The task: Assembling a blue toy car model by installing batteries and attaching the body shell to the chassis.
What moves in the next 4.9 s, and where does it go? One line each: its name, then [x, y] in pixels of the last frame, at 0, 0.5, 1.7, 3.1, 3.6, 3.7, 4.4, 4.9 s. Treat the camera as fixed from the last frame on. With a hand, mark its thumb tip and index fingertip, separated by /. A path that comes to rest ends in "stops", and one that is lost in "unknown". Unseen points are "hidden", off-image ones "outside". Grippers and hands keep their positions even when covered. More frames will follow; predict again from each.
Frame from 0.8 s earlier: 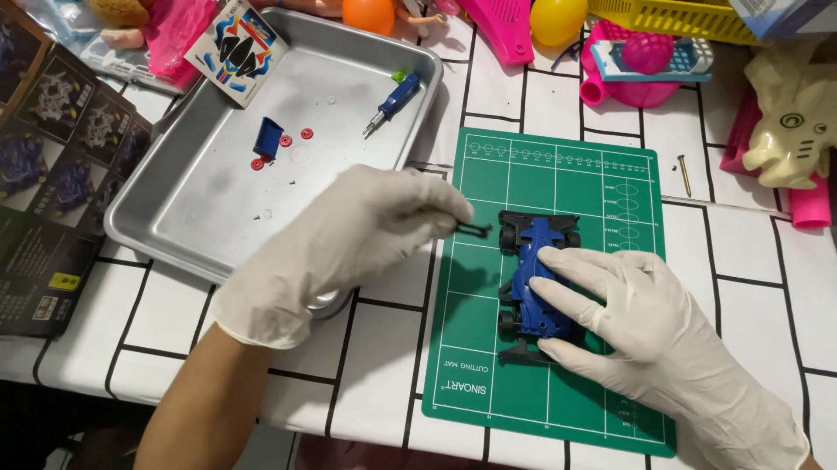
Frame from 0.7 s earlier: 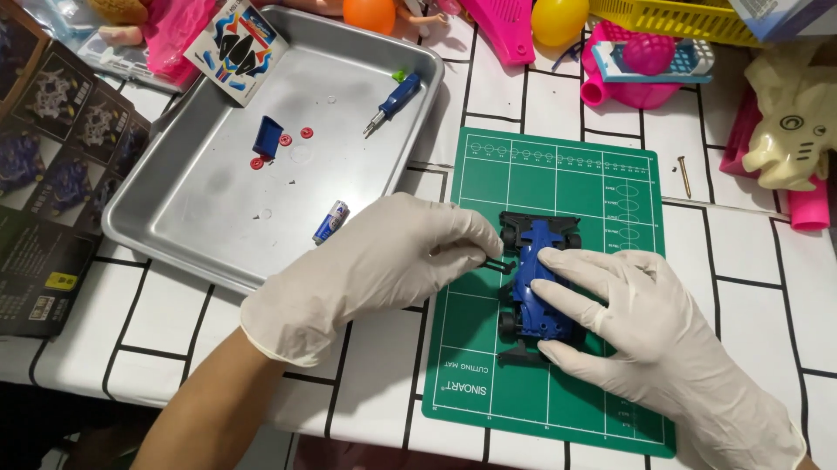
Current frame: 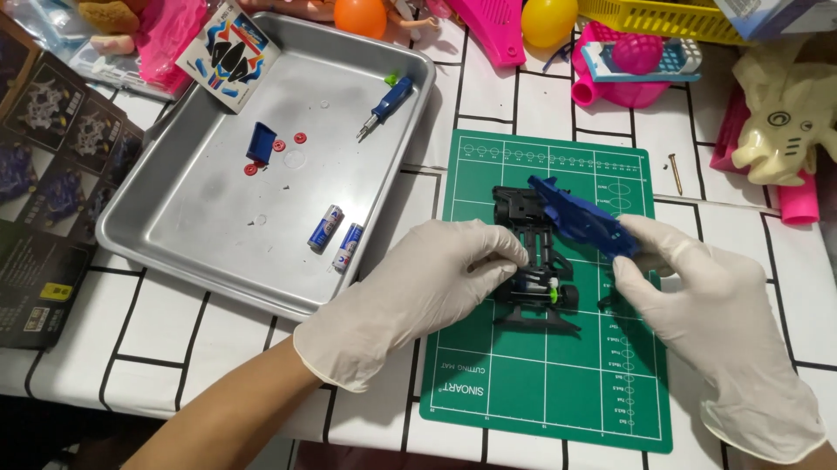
blue toy car body shell: [585, 221] [585, 225] [600, 213] [600, 213] [600, 213] [600, 213] [604, 218] [573, 252]
black toy car chassis: [534, 258] [535, 261] [531, 259] [536, 277] [539, 276] [539, 275] [542, 277] [536, 281]
left hand: [513, 274]/[524, 266] [518, 234]/[526, 228] [541, 287]/[521, 193] [523, 257]/[521, 225] [523, 255]/[520, 228] [522, 257]/[520, 228] [540, 249]/[547, 187] [548, 288]/[560, 216]
right hand: [625, 262]/[625, 219] [596, 231]/[612, 210] [557, 270]/[558, 260] [562, 265]/[550, 254] [592, 250]/[583, 245] [603, 246]/[603, 213] [619, 251]/[631, 209] [603, 268]/[601, 229]

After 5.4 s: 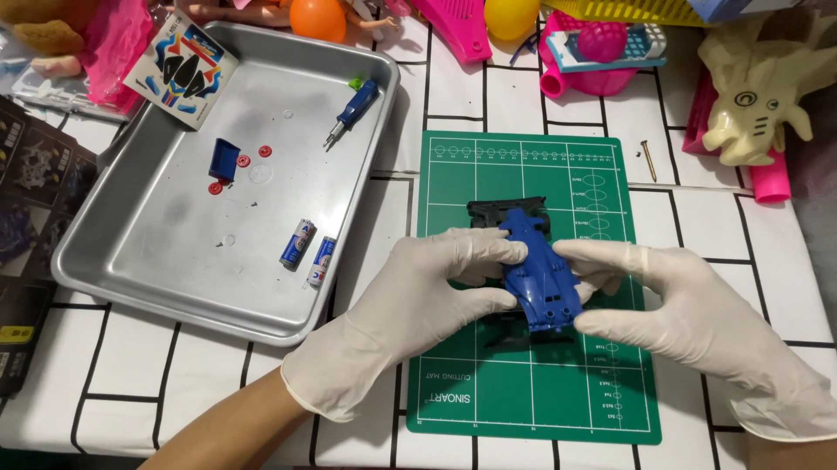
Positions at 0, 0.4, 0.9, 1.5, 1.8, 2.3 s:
blue toy car body shell: [539, 272] [532, 271] [526, 267] stops
left hand: [514, 309]/[523, 253] [507, 299]/[520, 250] [497, 299]/[510, 254] [495, 299]/[509, 257] [493, 299]/[510, 258] [519, 294]/[530, 256]
right hand: [574, 322]/[551, 247] [562, 323]/[543, 250] [553, 321]/[537, 248] [550, 325]/[536, 252] [550, 324]/[536, 254] [611, 266]/[601, 237]

